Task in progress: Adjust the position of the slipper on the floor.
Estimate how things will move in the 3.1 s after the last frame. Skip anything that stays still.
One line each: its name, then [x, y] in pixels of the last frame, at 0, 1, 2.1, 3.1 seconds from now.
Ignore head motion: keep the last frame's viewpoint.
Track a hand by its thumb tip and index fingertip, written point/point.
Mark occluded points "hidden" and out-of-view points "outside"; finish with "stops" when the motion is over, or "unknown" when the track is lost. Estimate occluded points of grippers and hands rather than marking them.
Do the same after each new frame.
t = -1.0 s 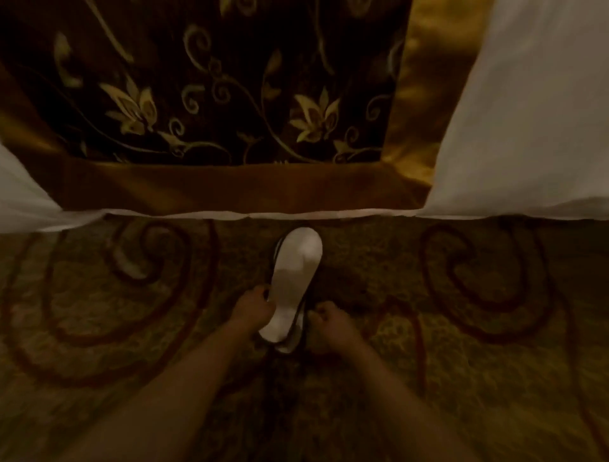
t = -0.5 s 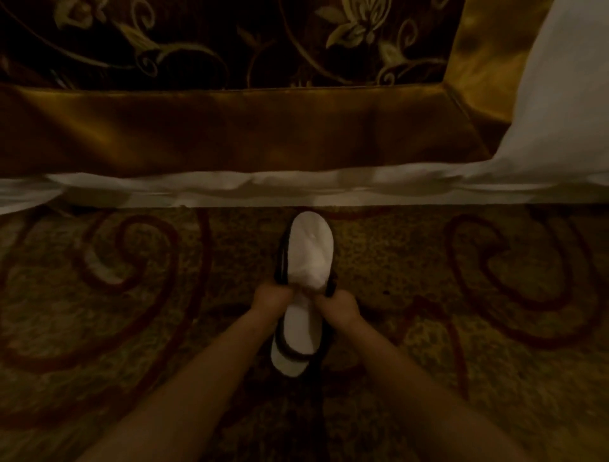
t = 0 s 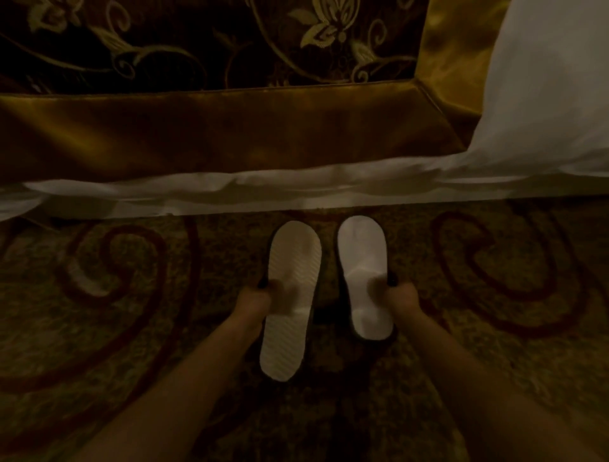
white slipper with dark trim: [365, 278] [366, 274] [366, 274] [340, 274]
white slipper with dark trim: [290, 299] [266, 301] stops
left hand: [276, 282]/[269, 276] [257, 293]/[263, 280] [260, 297]/[246, 267] [302, 269]/[293, 263]
right hand: [376, 285]/[377, 286] [312, 271]/[295, 254] [335, 279]/[372, 255] [368, 274]/[383, 235]

